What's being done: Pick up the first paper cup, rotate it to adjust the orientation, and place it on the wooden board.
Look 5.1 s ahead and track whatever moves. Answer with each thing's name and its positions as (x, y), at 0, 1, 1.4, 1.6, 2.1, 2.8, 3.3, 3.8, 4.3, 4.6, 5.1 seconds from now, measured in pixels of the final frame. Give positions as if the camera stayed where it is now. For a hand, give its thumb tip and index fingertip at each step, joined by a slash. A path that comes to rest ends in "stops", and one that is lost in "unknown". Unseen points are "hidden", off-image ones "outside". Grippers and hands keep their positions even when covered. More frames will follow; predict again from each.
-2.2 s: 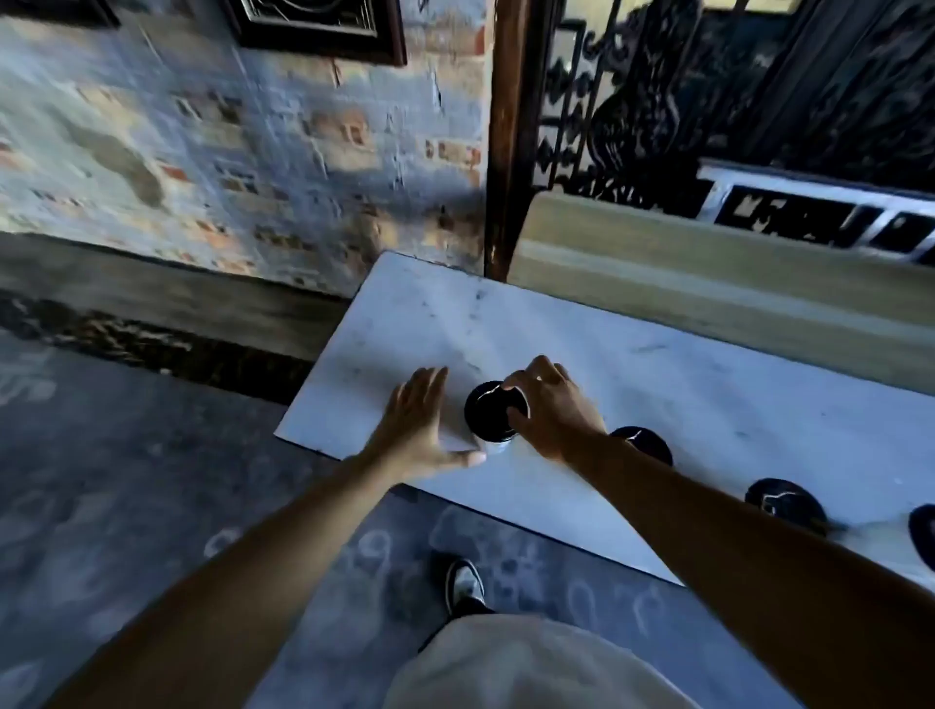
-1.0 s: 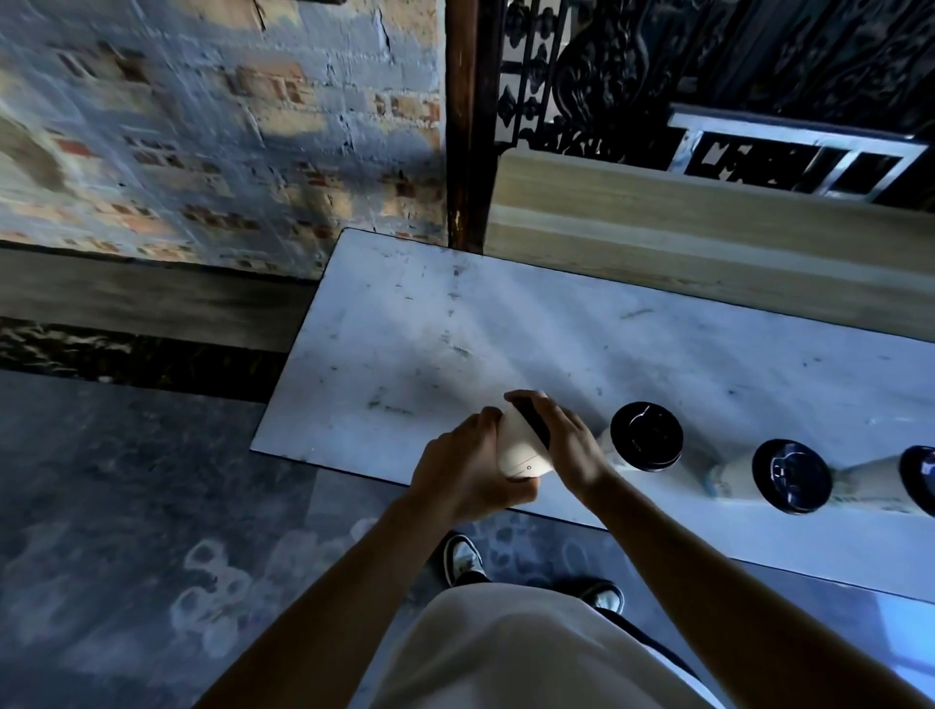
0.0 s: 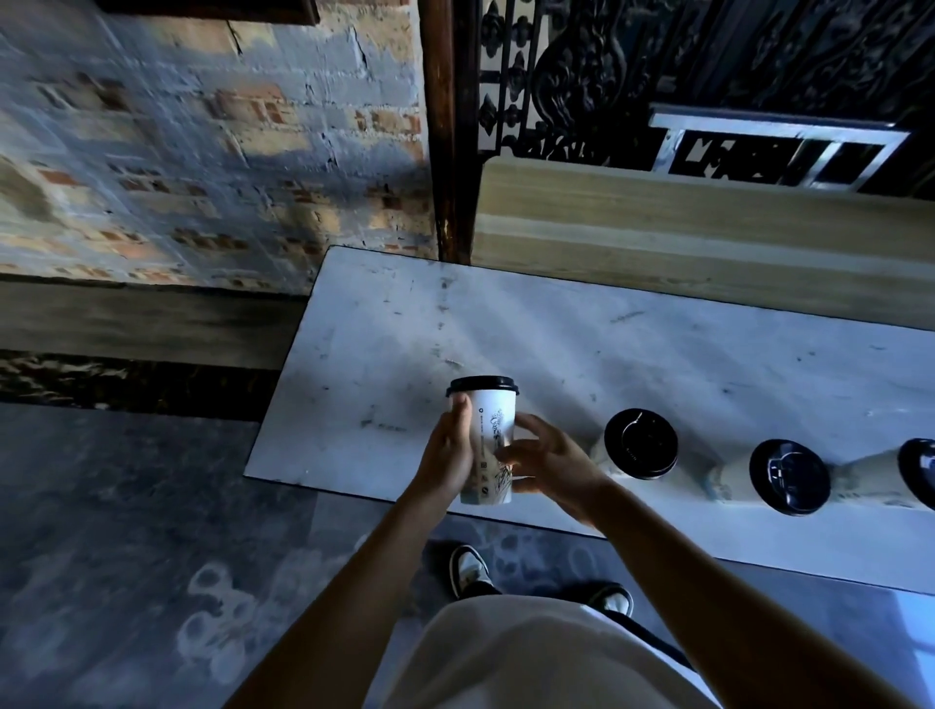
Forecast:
white printed paper cup with black lid: (485, 439) (498, 436) (500, 425) (508, 421) (509, 413) (517, 403) (503, 400) (523, 387) (531, 395) (552, 391) (590, 379)
left hand: (461, 393)/(498, 420) (479, 441)/(467, 417) (468, 426)/(464, 405) (484, 428)/(472, 404) (468, 422)/(473, 406) (501, 413)/(477, 406) (460, 413)/(466, 404) (505, 420)/(494, 407) (491, 428)/(497, 414) (519, 419)/(525, 411) (556, 415)/(562, 388)
right hand: (496, 458)/(492, 425) (527, 442)/(509, 422) (517, 441)/(505, 420) (519, 439)/(507, 428) (536, 437)/(531, 406) (537, 433)/(538, 398) (543, 435)/(540, 397) (543, 427)/(543, 376) (566, 423)/(558, 387) (576, 425)/(576, 385) (614, 409)/(614, 367)

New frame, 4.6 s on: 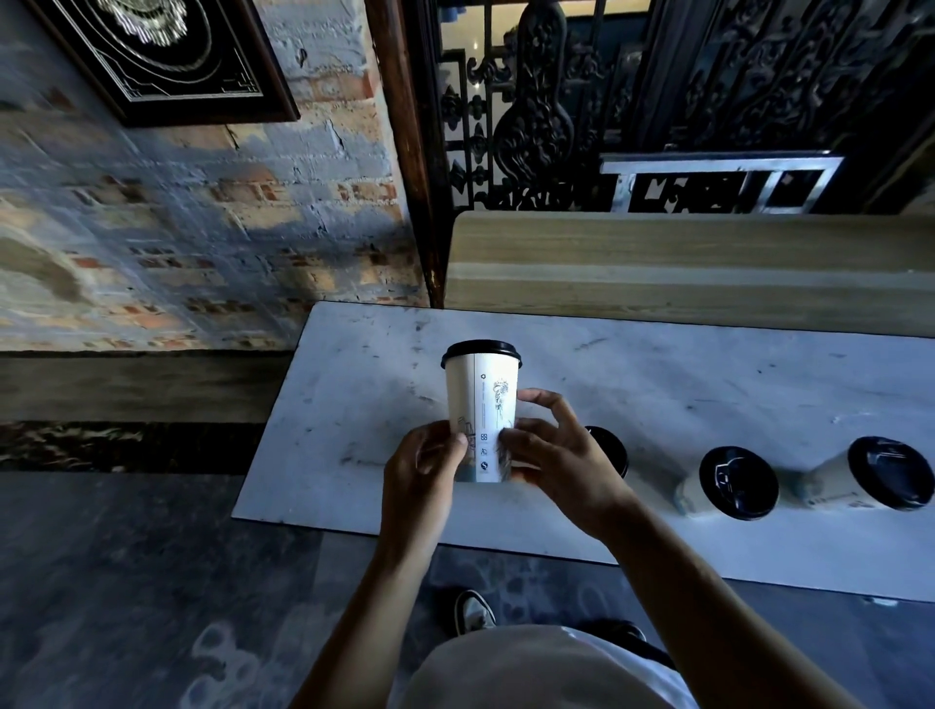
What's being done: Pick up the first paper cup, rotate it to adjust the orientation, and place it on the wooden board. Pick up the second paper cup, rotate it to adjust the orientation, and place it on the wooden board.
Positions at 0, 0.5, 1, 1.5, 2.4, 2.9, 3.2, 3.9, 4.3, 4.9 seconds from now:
white printed paper cup with black lid: (482, 409) (519, 397) (517, 309) (477, 233) (466, 244) stops
white printed paper cup with black lid: (606, 450) (606, 450) (606, 450) (606, 450) (606, 450) (606, 450) (597, 454) (598, 481) (607, 479) (599, 481)
left hand: (456, 437)/(459, 429) (492, 433)/(492, 406) (514, 346)/(494, 324) (451, 273)/(457, 244) (461, 323)/(469, 295) (550, 516)/(516, 468) (608, 497)/(600, 442) (598, 517)/(564, 467) (624, 509)/(577, 466) (572, 445)/(593, 455)
right hand: (505, 439)/(510, 404) (546, 424)/(548, 387) (542, 337)/(537, 304) (500, 266)/(491, 243) (529, 302)/(524, 289) (617, 446)/(600, 426) (621, 458)/(611, 430) (612, 445)/(585, 444) (624, 428)/(592, 431) (632, 461)/(613, 428)

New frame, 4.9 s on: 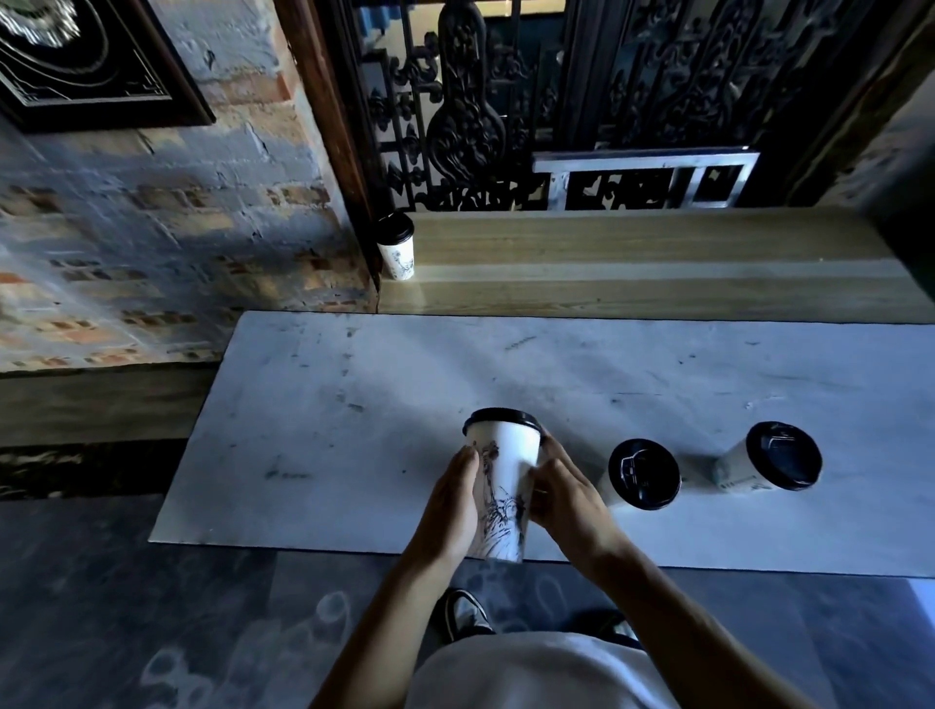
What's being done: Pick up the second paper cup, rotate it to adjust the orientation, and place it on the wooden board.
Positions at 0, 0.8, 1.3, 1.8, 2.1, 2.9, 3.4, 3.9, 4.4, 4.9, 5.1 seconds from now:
white printed paper cup with black lid: (501, 482) (490, 453) (478, 433) (480, 430) (480, 422) (478, 433) (475, 428) (483, 437) (478, 437) (486, 430) (505, 420)
left hand: (470, 448)/(497, 456) (466, 449)/(466, 431) (456, 441)/(447, 419) (441, 444)/(450, 426) (454, 442)/(449, 428) (452, 446)/(442, 437) (449, 443)/(443, 431) (446, 449)/(450, 441) (442, 448)/(443, 437) (458, 447)/(454, 435) (473, 437)/(470, 418)
right hand: (533, 460)/(519, 428) (510, 441)/(496, 421) (514, 437)/(505, 405) (512, 434)/(501, 409) (516, 437)/(509, 403) (518, 444)/(510, 423) (502, 442)/(500, 411) (504, 453)/(508, 413) (516, 447)/(511, 411) (515, 446)/(516, 414) (524, 439)/(517, 412)

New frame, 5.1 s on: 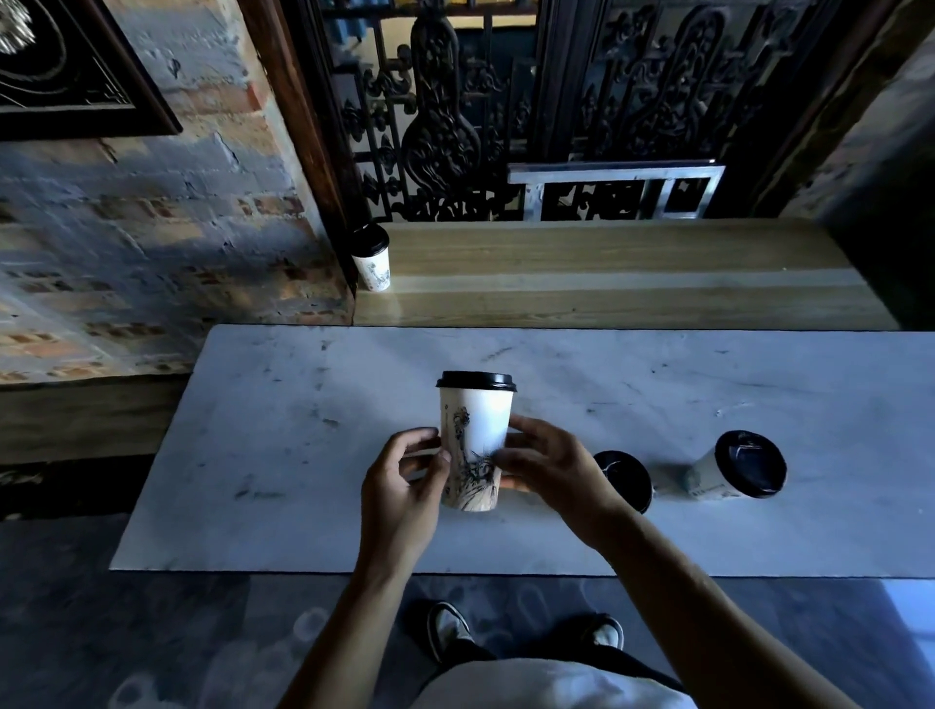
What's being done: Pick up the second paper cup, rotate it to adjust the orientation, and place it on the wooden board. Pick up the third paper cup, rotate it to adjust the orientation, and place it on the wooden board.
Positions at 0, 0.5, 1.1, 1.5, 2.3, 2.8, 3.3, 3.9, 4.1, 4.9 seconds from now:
white printed paper cup with black lid: (475, 440) (503, 369) (436, 246) (437, 247) (440, 257) stops
white printed paper cup with black lid: (621, 482) (621, 482) (621, 482) (621, 482) (621, 482) (611, 487) (628, 500) (603, 514) (607, 486) (595, 494)
left hand: (444, 456)/(441, 438) (486, 398)/(471, 384) (422, 295)/(422, 270) (427, 295)/(428, 272) (455, 368)/(458, 350) (606, 525)/(574, 481) (628, 542)/(596, 488) (602, 553)/(570, 488) (626, 511)/(583, 490) (557, 453)/(582, 499)
right hand: (495, 457)/(489, 429) (515, 394)/(502, 362) (450, 281)/(453, 264) (454, 286)/(454, 266) (518, 327)/(514, 326) (637, 480)/(622, 448) (635, 447)/(622, 476) (604, 454)/(575, 471) (626, 430)/(584, 445) (618, 471)/(584, 486)

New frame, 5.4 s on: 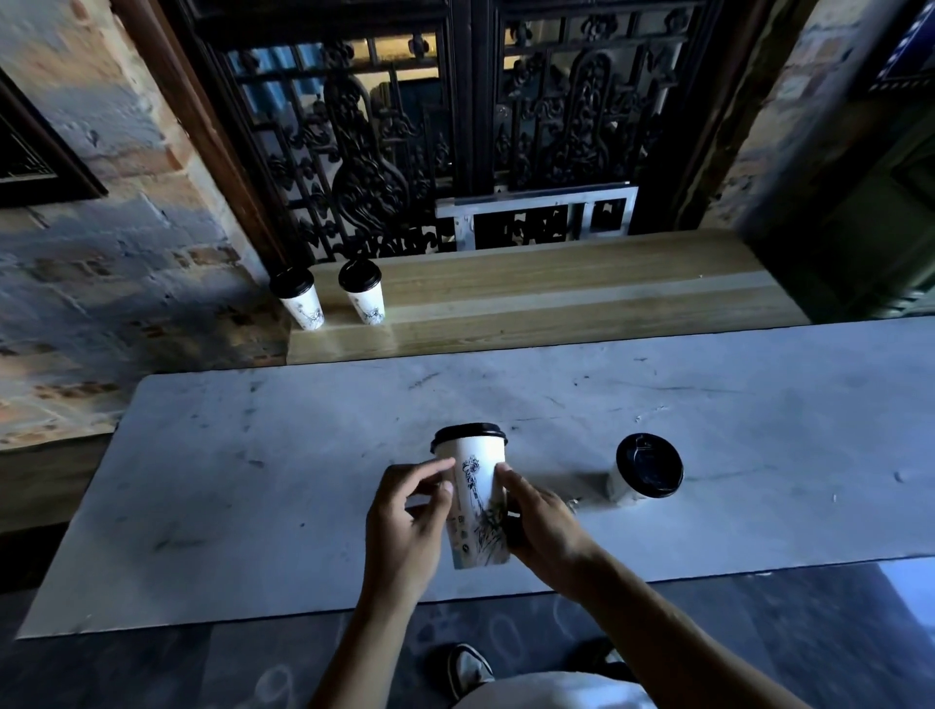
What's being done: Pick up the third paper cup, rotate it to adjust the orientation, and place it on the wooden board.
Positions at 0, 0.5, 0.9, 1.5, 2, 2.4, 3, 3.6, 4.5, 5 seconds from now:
white printed paper cup with black lid: (473, 494) (467, 469) (468, 466) (460, 464) (466, 474) (467, 475) (468, 479) (474, 471) stops
left hand: (446, 484)/(452, 460) (432, 476)/(437, 455) (441, 477)/(435, 457) (431, 473)/(432, 475) (431, 490)/(434, 480) (434, 481)/(437, 481) (434, 485)/(437, 479) (446, 480)/(441, 475) stops
right hand: (498, 472)/(471, 493) (499, 472)/(473, 462) (493, 470)/(477, 455) (491, 476)/(474, 456) (490, 490)/(488, 456) (486, 476)/(477, 456) (494, 477)/(478, 460) (515, 471)/(498, 447) (502, 477)/(486, 452) (506, 479)/(487, 462)

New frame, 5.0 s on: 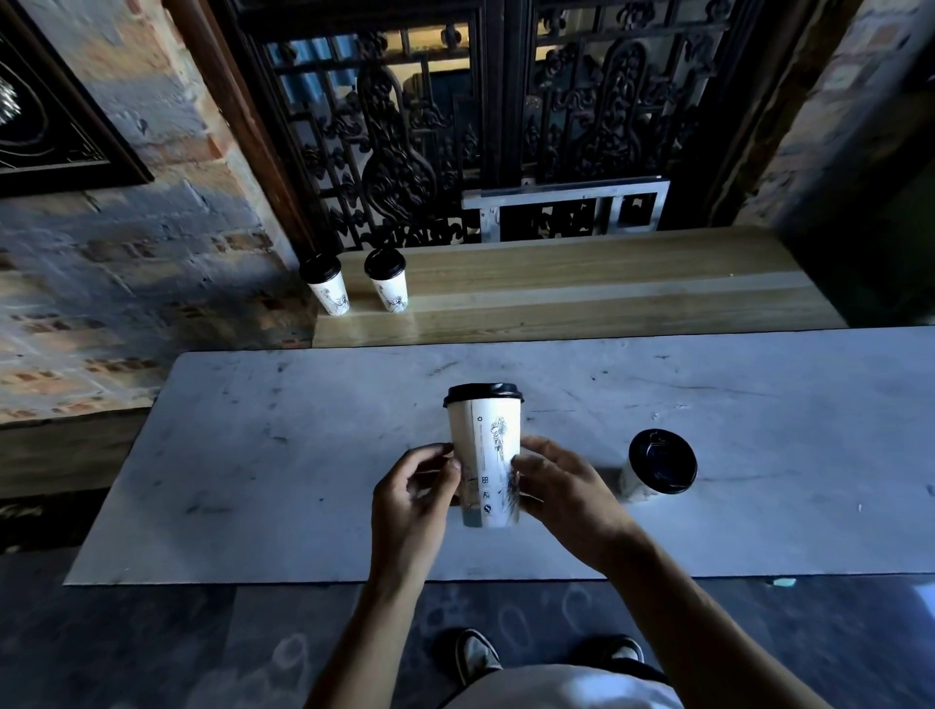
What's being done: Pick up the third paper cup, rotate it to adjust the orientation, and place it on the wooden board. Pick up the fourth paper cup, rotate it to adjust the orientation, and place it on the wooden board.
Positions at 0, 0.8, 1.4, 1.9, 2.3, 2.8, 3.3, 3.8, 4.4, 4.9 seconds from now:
white printed paper cup with black lid: (485, 453) (497, 442) (524, 421) (486, 352) (459, 268) stops
white printed paper cup with black lid: (656, 466) (656, 466) (656, 466) (656, 466) (656, 466) (656, 466) (656, 466) (672, 460) (681, 500) (685, 469)
left hand: (455, 460)/(453, 452) (473, 458)/(468, 448) (494, 442)/(502, 429) (480, 365)/(467, 354) (447, 298)/(443, 277) (452, 314)/(444, 298) (529, 406)/(539, 389) (695, 494)/(666, 454) (663, 532)/(637, 486) (706, 489)/(653, 476)
right hand: (515, 464)/(497, 446) (527, 449)/(522, 423) (550, 430)/(530, 416) (504, 355)/(494, 350) (479, 289)/(472, 274) (471, 307)/(483, 290) (590, 350)/(577, 345) (698, 470)/(676, 438) (689, 461)/(672, 476) (706, 424)/(668, 438)

